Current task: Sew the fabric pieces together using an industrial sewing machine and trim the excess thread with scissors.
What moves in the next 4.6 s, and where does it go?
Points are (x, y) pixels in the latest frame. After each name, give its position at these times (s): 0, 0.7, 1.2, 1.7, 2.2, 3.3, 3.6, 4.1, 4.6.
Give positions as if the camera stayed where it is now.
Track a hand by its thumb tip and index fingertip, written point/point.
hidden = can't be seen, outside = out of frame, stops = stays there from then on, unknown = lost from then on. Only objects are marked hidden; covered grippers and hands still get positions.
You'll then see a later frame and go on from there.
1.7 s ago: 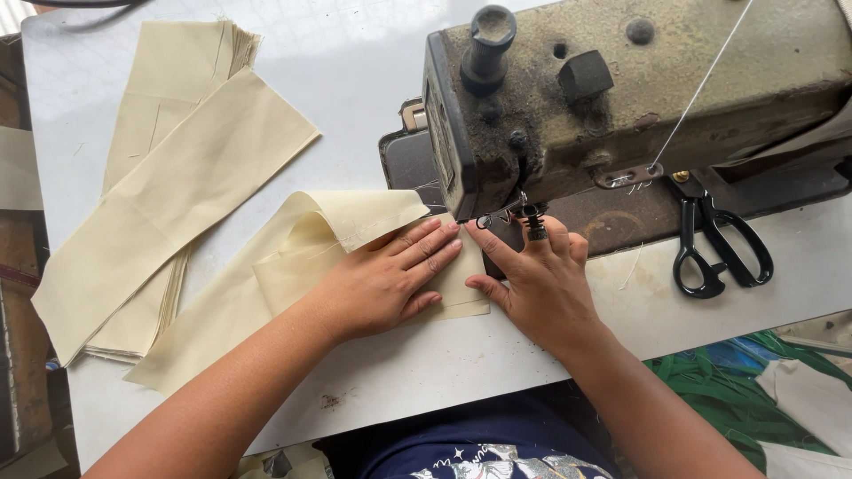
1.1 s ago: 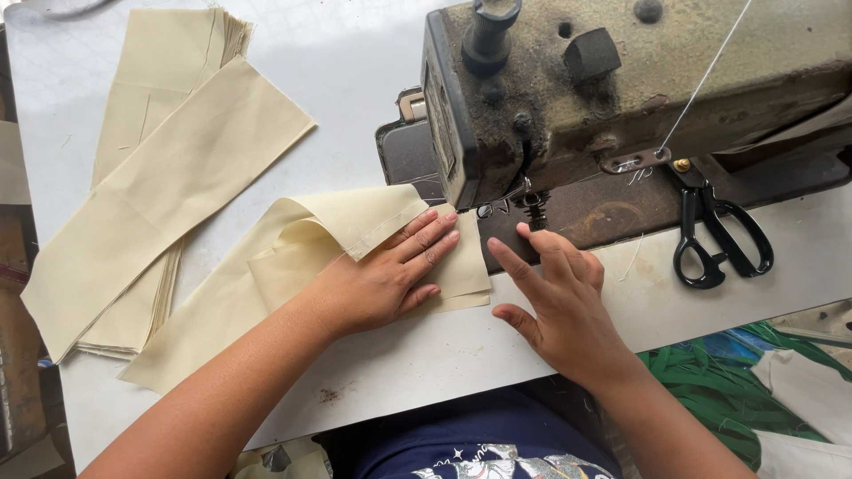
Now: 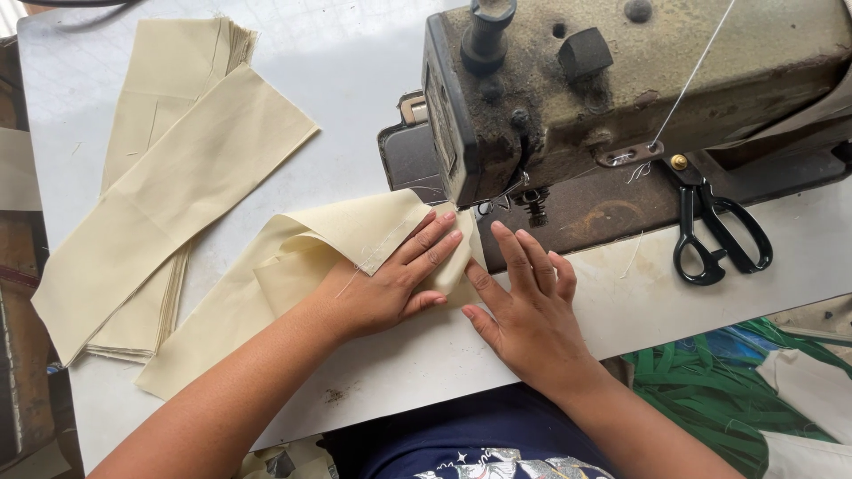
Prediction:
cream folded fabric piece: (298, 270) (299, 257) (302, 253) (302, 249) (297, 255) stops
left hand: (444, 298)/(456, 235) (444, 317)/(468, 243) (441, 319)/(468, 245) (440, 318)/(470, 256) (440, 321)/(468, 252) (442, 326)/(468, 253) (442, 324)/(467, 255) (430, 328)/(462, 270) (431, 329)/(462, 271)
right hand: (468, 308)/(470, 269) (452, 317)/(462, 257) (450, 318)/(464, 258) (482, 371)/(480, 318) (481, 297)/(487, 239) (484, 311)/(483, 245) (487, 354)/(481, 298) (489, 355)/(482, 305) (493, 355)/(486, 304)

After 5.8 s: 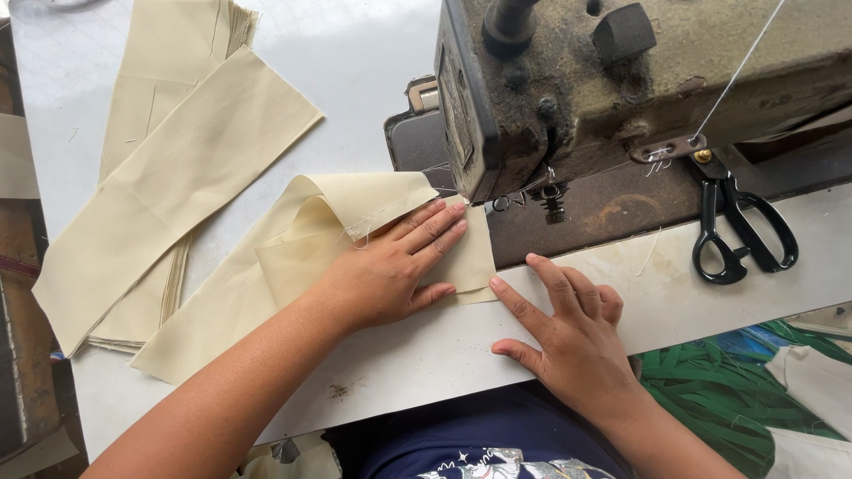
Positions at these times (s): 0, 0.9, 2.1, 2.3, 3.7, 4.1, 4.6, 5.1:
left hand: (454, 288)/(465, 223) (453, 292)/(469, 235) (453, 295)/(461, 247) (452, 294)/(461, 245) (446, 309)/(479, 266) (447, 316)/(478, 264) stops

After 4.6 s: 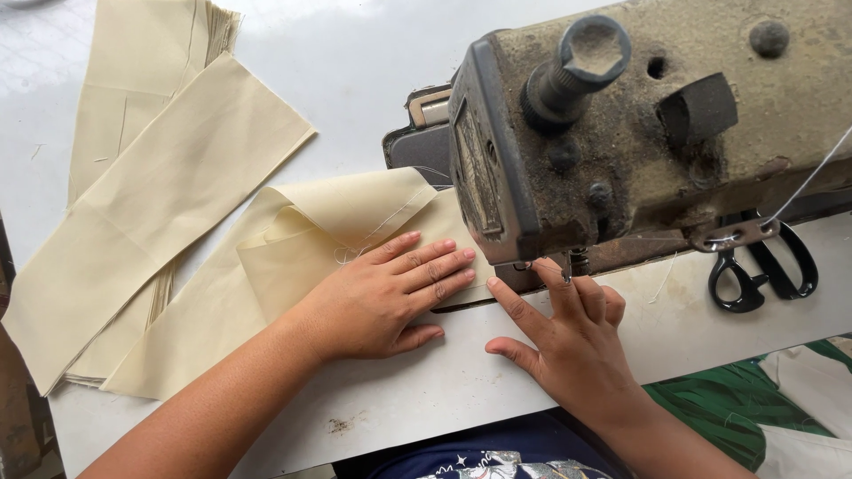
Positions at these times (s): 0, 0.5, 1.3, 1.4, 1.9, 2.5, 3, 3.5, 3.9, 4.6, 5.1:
cream folded fabric piece: (288, 258) (290, 256) (290, 251) (287, 246) (260, 215) (319, 184) (212, 177) (227, 132) (251, 263) (248, 279) (243, 288)
black tailor's scissors: (743, 242) (743, 242) (743, 242) (743, 242) (743, 242) (743, 242) (743, 242) (743, 242) (702, 214) (571, 411) (460, 363)
left hand: (442, 335)/(472, 276) (443, 335)/(473, 276) (439, 331)/(471, 267) (439, 325)/(469, 261) (422, 268)/(442, 203) (324, 94)/(321, 48) (293, 223)/(270, 181) (327, 132)/(295, 90) (322, 303)/(321, 301) (394, 192)/(404, 197) (391, 210)/(399, 223)
right hand: (490, 346)/(495, 288) (485, 346)/(496, 288) (490, 342)/(500, 289) (489, 338)/(502, 288) (510, 338)/(521, 281) (505, 404)/(514, 346) (567, 397)/(567, 355) (569, 381)/(569, 338) (702, 272)/(723, 232) (639, 429)/(588, 386) (487, 319)/(495, 334)

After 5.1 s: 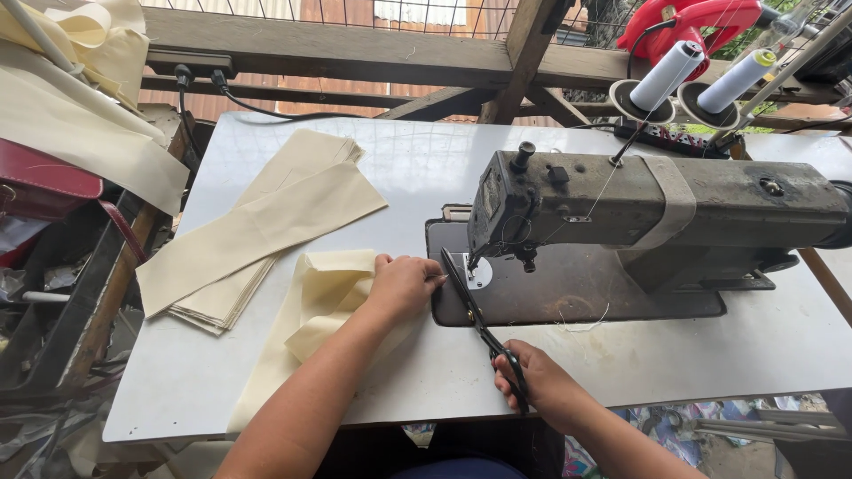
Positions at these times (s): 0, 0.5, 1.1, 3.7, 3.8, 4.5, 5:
cream folded fabric piece: (319, 309) (232, 315) (257, 387) outside outside hidden hidden
black tailor's scissors: (490, 341) (520, 338) (353, 475) (521, 283) (491, 297) (502, 319) (613, 287)
left hand: (438, 276)/(439, 288) outside/(26, 285) (101, 421)/(132, 419) outside outside (468, 256)/(463, 240) (471, 304)/(465, 316)
right hand: (497, 352)/(500, 373) (535, 383)/(550, 357) (436, 465)/outside (547, 333)/(547, 303) (526, 341)/(525, 309) (542, 363)/(532, 332) (631, 332)/(635, 307)

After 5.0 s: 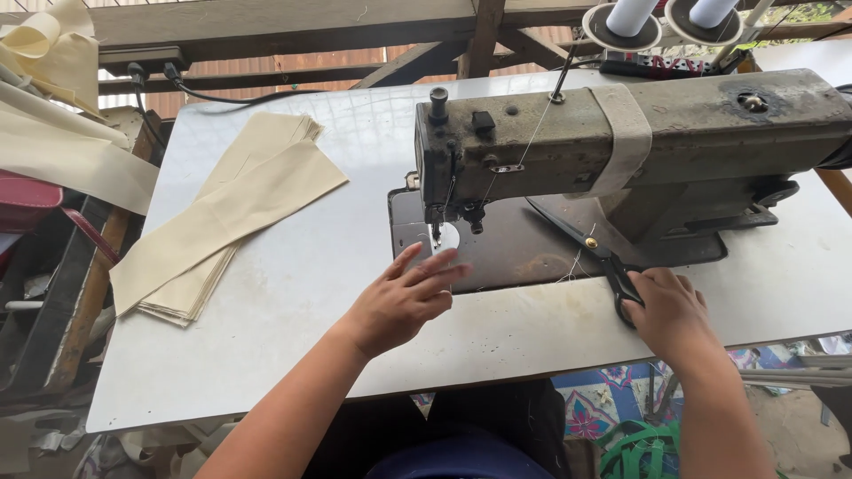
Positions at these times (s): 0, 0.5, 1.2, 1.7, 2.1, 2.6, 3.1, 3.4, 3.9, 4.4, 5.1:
black tailor's scissors: (606, 258) (606, 253) (606, 253) (606, 253) (606, 253) (606, 253) (611, 243) (679, 426) (601, 382) (596, 234) (606, 242)
white sewing thread: (535, 133) (432, 236) (413, 283) (470, 251) (475, 246) (437, 260) (465, 258) (484, 249) (498, 266) (448, 268) (452, 260)
left hand: (441, 295)/(436, 307) (427, 297)/(421, 302) (395, 430)/(393, 440) (417, 239)/(423, 213) (407, 230)/(409, 234) (431, 347)/(466, 330) (534, 449)/(522, 445) (566, 273)/(556, 283) (520, 323)/(513, 330) (425, 252)/(428, 258) (437, 240)/(437, 241)
right hand: (627, 304)/(633, 276) (477, 221)/(497, 208) (494, 245)/(512, 234) (495, 296)/(474, 285) (510, 291)/(486, 280) (461, 360)/(447, 366) (620, 300)/(634, 275) outside/(667, 472) (594, 450)/(592, 432) (586, 278)/(593, 247) (518, 249)/(527, 252)

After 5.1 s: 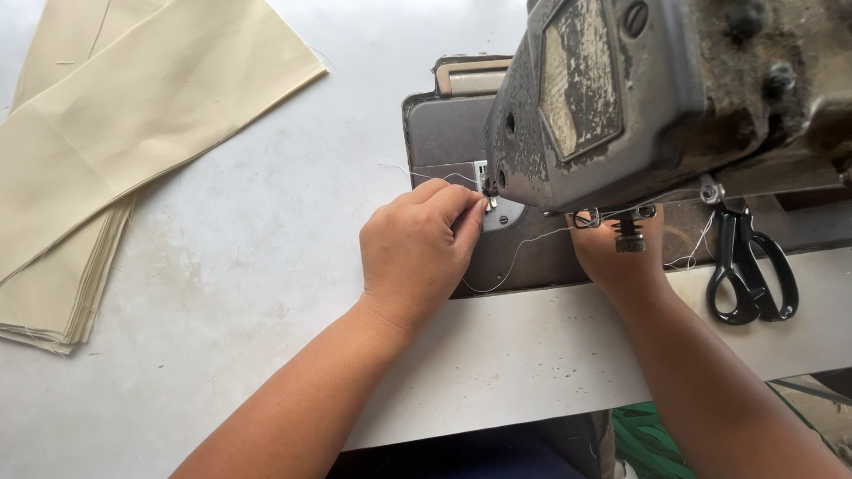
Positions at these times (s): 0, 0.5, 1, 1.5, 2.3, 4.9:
white sewing thread: (511, 263) (513, 267) (516, 265) (518, 265) (503, 280) (456, 239)
left hand: (474, 203)/(473, 204) (474, 200)/(472, 205) (479, 204)/(477, 210) (478, 201)/(477, 209) (451, 222)/(450, 191) (478, 409)/(502, 418)
right hand: (575, 197)/(583, 199) (560, 206)/(569, 231) (565, 200)/(573, 230) (562, 215)/(566, 230) (533, 236)/(530, 231) unknown

